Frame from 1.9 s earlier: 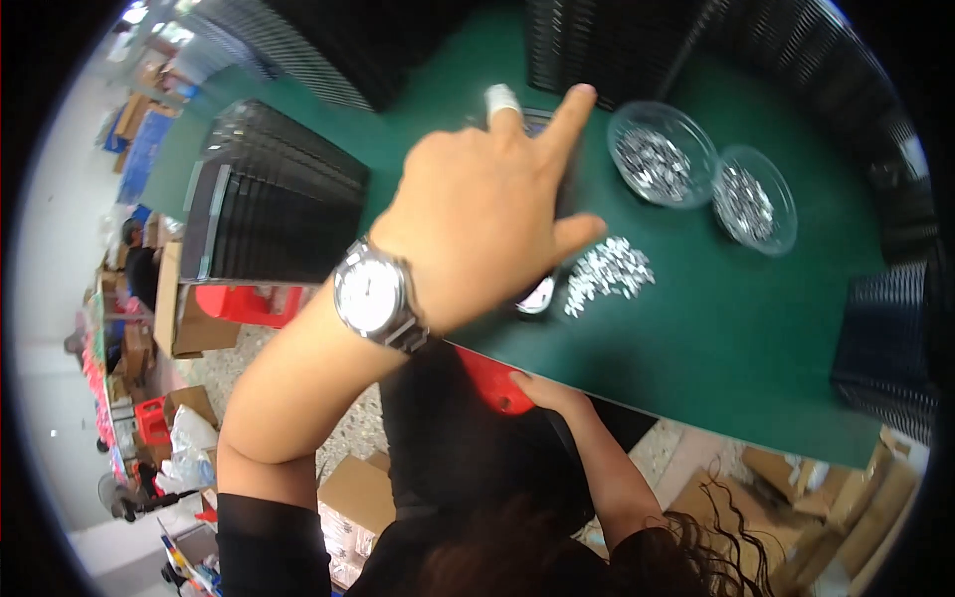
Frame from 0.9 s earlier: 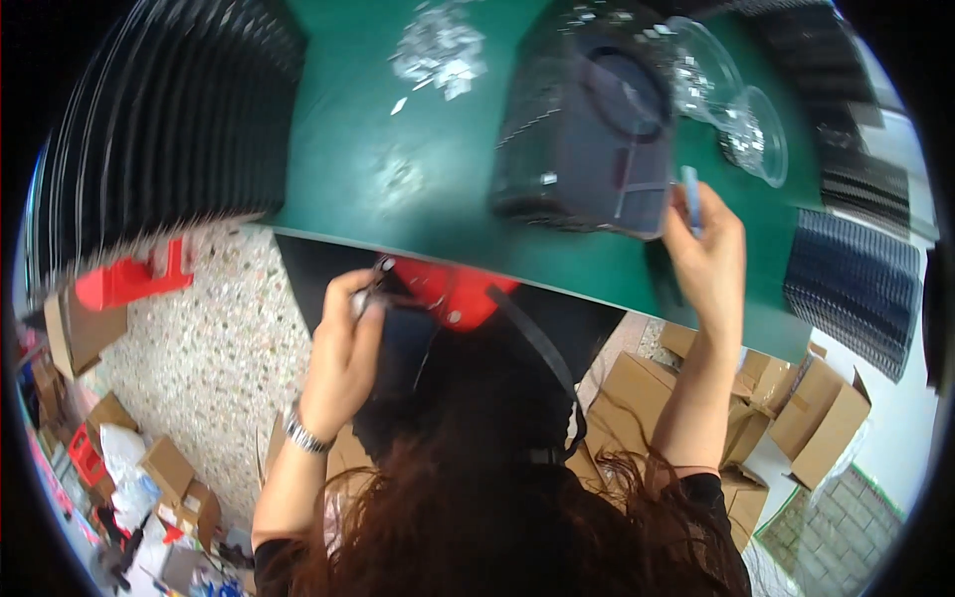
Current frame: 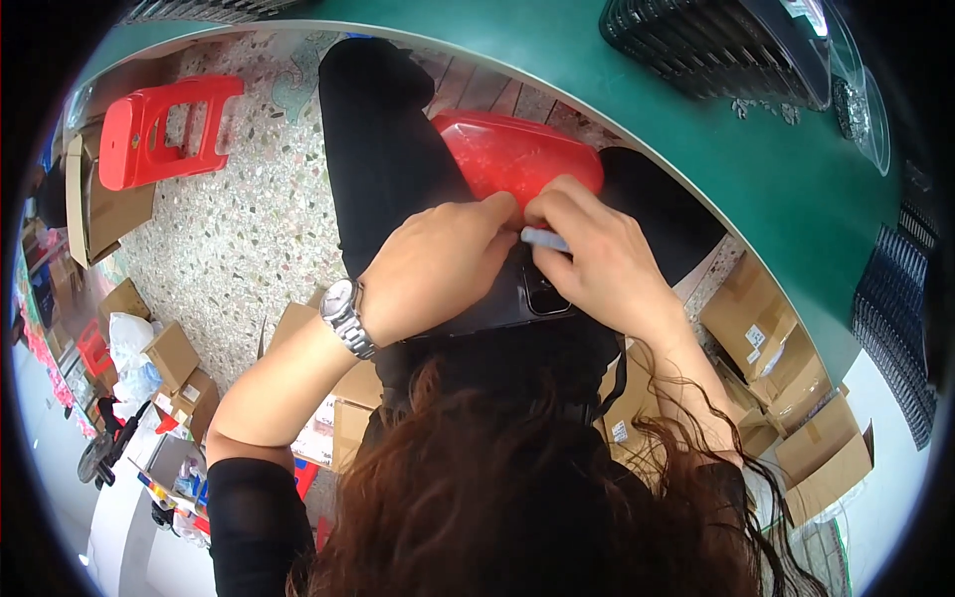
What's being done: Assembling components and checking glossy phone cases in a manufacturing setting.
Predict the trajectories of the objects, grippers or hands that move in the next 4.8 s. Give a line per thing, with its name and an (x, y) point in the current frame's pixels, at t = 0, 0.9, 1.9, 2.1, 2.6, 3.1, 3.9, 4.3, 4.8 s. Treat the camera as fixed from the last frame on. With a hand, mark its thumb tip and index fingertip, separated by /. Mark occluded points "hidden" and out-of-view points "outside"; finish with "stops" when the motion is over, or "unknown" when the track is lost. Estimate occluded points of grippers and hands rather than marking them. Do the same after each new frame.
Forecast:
glossy phone case with magnetic ring: (500, 291) (493, 255) (447, 246) (446, 246) (450, 241) (473, 251) (478, 259) (478, 251) (461, 256)
light blue pen-like tool: (549, 240) (608, 241) (566, 2) (537, 3) (565, 190) (532, 189) (528, 201) (588, 209) (578, 221)
left hand: (501, 239)/(499, 228) (495, 226)/(492, 209) (444, 208)/(443, 200) (439, 210)/(436, 198) (441, 192)/(441, 184) (474, 201)/(469, 189) (481, 209)/(476, 201) (483, 211)/(480, 194) (467, 217)/(465, 201)
right hand: (540, 247)/(542, 223) (527, 228)/(533, 219) outside outside (512, 191)/(515, 173) (506, 196)/(509, 183) (508, 204)/(516, 197) (516, 206)/(511, 190) (504, 219)/(502, 214)

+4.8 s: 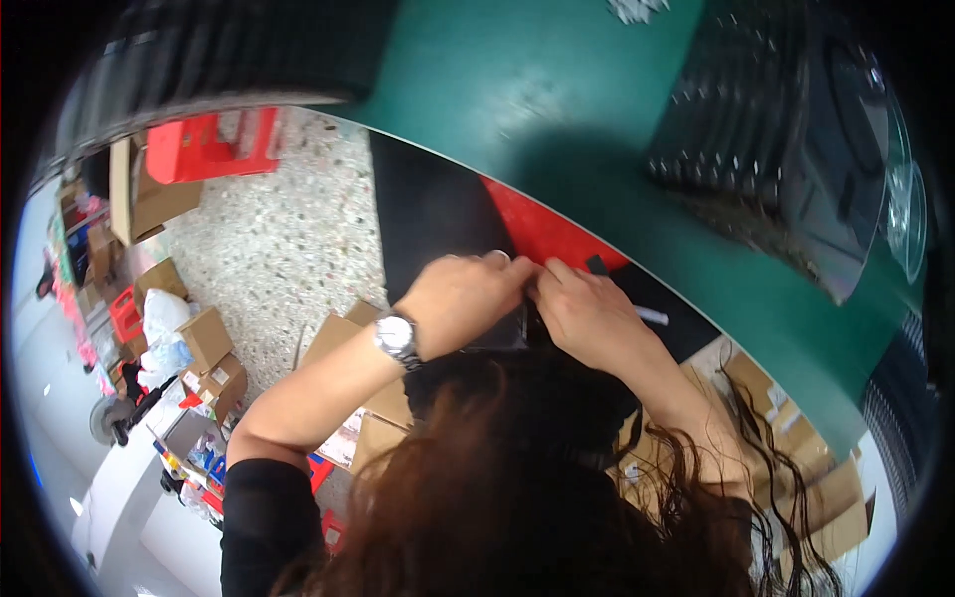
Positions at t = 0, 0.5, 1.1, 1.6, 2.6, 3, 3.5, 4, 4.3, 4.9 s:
glossy phone case with magnetic ring: (504, 321) (503, 313) (526, 296) (524, 303) (504, 307) (501, 301) (483, 310) (494, 310) (495, 313) (500, 307)
light blue pen-like tool: (612, 304) (585, 293) (564, 268) (607, 280) (592, 284) (591, 295) (583, 290) stops
left hand: (514, 289)/(514, 275) (498, 289)/(505, 265) (523, 279)/(520, 263) (516, 278)/(523, 260) (499, 267)/(503, 259) (497, 268)/(498, 258) (500, 262)/(489, 256) (510, 264)/(500, 254) (500, 273)/(501, 262) (501, 273)/(503, 257)
right hand: (546, 295)/(546, 288) (519, 285)/(526, 283) (543, 268)/(556, 266) (540, 275)/(549, 272) (528, 279)/(528, 264) (520, 270)/(521, 261) (534, 278)/(544, 268) (531, 275)/(544, 264) (533, 283)/(544, 270) (534, 281)/(535, 265)

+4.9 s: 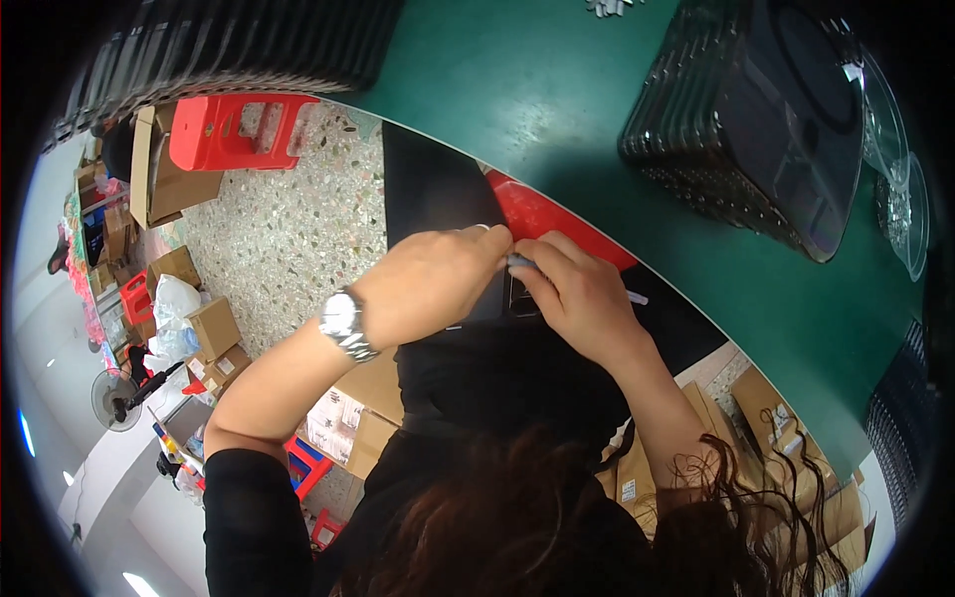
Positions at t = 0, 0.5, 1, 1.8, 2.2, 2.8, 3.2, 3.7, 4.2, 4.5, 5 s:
glossy phone case with magnetic ring: (486, 296) (359, 293) hidden hidden hidden hidden hidden hidden hidden hidden hidden
glossy phone case with magnetic ring: (798, 112) (798, 112) (798, 112) (798, 112) (798, 112) (399, 271) (492, 303) (516, 289) (533, 304) (528, 329) (523, 335)
light blue pen-like tool: (575, 279) (554, 239) (592, 268) (598, 283) (587, 289) (774, 404) (816, 255) (827, 271) (708, 388) (612, 323) (580, 317)
left hand: (487, 261)/(489, 245) (346, 384)/(348, 270) unknown
right hand: (521, 271)/(524, 256) (536, 238)/(538, 205) (566, 220)/(561, 215) (555, 230)/(551, 237) (543, 221)/(537, 228) (736, 378)/(733, 344) (802, 238)/(806, 228) (807, 248)/(806, 244) (677, 349)/(688, 335) (592, 324)/(592, 297) (578, 312)/(579, 296)

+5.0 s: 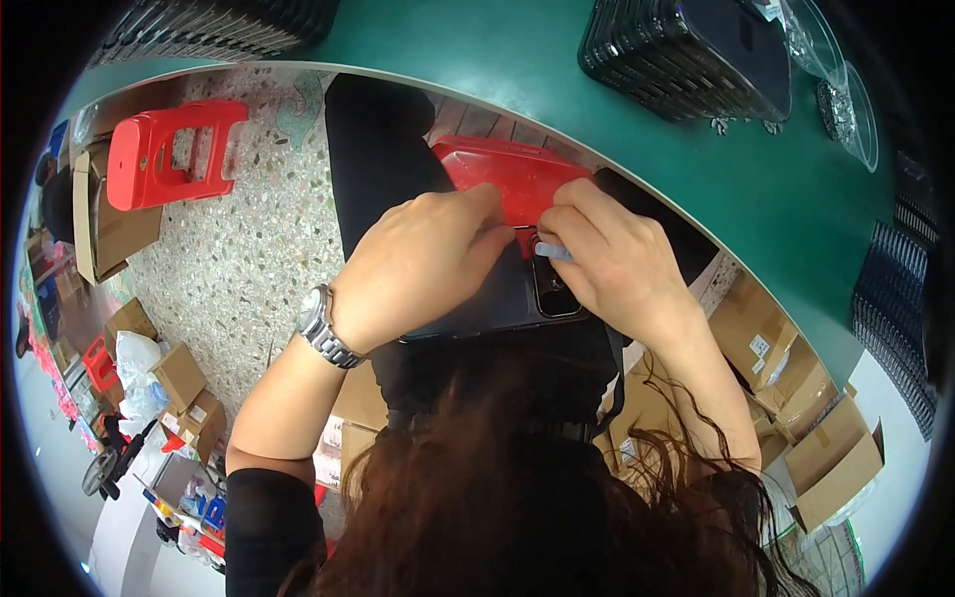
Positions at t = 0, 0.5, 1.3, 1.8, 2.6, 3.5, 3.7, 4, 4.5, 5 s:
glossy phone case with magnetic ring: (500, 291) (469, 291) (456, 274) (456, 289) (455, 277) (439, 278) (445, 277) (483, 265) (462, 257) (468, 250)
light blue pen-like tool: (560, 254) (519, 249) (567, 238) (536, 259) outside (542, 231) (506, 224) (512, 201) (477, 216) (543, 209)
left hand: (500, 233)/(485, 229) (482, 246)/(470, 238) (461, 233)/(465, 224) (447, 249)/(448, 240) (441, 243)/(440, 239) (440, 225)/(434, 211) (451, 227)/(446, 211) (470, 220)/(460, 212) (453, 232)/(448, 224) (459, 233)/(460, 216)
right hand: (555, 251)/(556, 230) (507, 247)/(509, 236) (494, 238)/(497, 218) (468, 244)/(478, 218) outside (495, 228)/(497, 209) (505, 225)/(501, 207) (505, 212)/(496, 197) (470, 222)/(474, 216) (480, 219)/(486, 217)

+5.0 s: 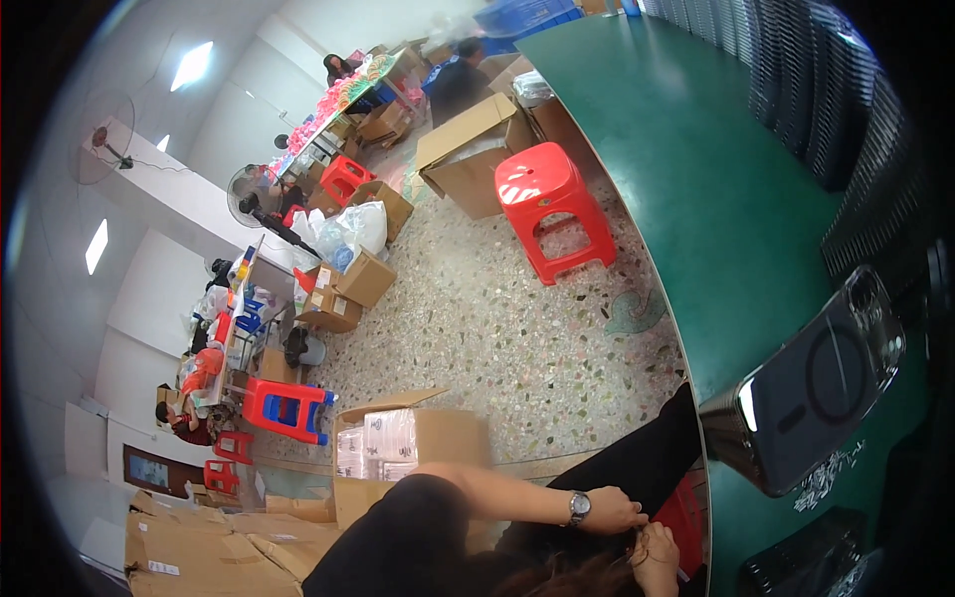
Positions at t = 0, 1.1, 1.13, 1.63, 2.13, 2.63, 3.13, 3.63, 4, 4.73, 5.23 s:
glossy phone case with magnetic ring: (615, 537) (644, 190) (662, 196) (776, 274) stops
glossy phone case with magnetic ring: (813, 567) (813, 567) (813, 567) (813, 567) (813, 567) (807, 570) (584, 527) (616, 576) (629, 577) (624, 591) (608, 589)
light blue pen-like tool: (664, 561) hidden hidden hidden hidden hidden (614, 590) outside outside outside outside
left hand: (624, 527)/(634, 519) (686, 388)/(642, 270) (737, 374)/(677, 231) (837, 399)/(820, 233) unknown
right hand: (639, 533)/(641, 534) (688, 553)/(699, 536) (689, 561)/(701, 545) (692, 589)/(705, 577) outside (677, 527)/(693, 509) (614, 593)/(619, 580) outside outside outside outside/(654, 594)

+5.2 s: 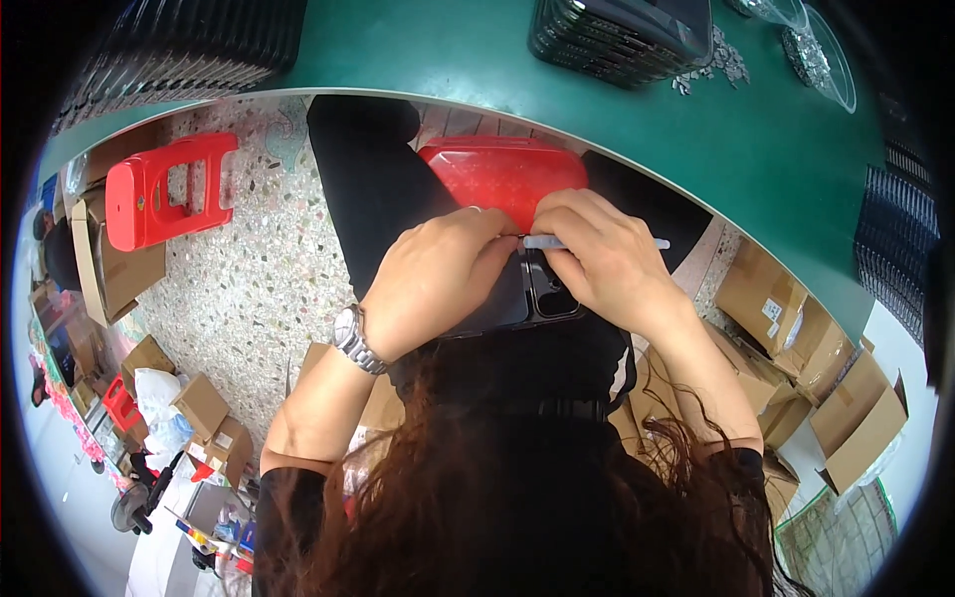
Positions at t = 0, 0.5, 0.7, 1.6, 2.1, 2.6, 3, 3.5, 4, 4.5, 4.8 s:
glossy phone case with magnetic ring: (504, 291) (480, 287) (469, 281) (448, 257) (446, 263) (438, 267) (438, 252) (466, 253) (465, 246) (467, 252) (476, 267)
light blue pen-like tool: (589, 242) (536, 239) (574, 241) (433, 30) (439, 24) (444, 18) (488, 191) (544, 196) (553, 203) (555, 212) (562, 213)
left hand: (506, 242)/(499, 237) (494, 240)/(486, 228) (484, 242)/(475, 230) (430, 230)/(427, 226) (432, 235)/(429, 233) (426, 232)/(427, 225) (421, 206)/(419, 195) (456, 205)/(448, 198) (461, 212)/(455, 201) (466, 212)/(455, 204) (469, 233)/(466, 216)
right hand: (550, 244)/(546, 228) (521, 239)/(517, 222) (516, 240)/(508, 211) (440, 37)/outside (444, 17)/outside (442, 22)/(442, 9) (466, 184)/(465, 172) (495, 201)/(490, 184) (499, 206)/(497, 189) (490, 216)/(497, 207) (494, 228)/(501, 221)

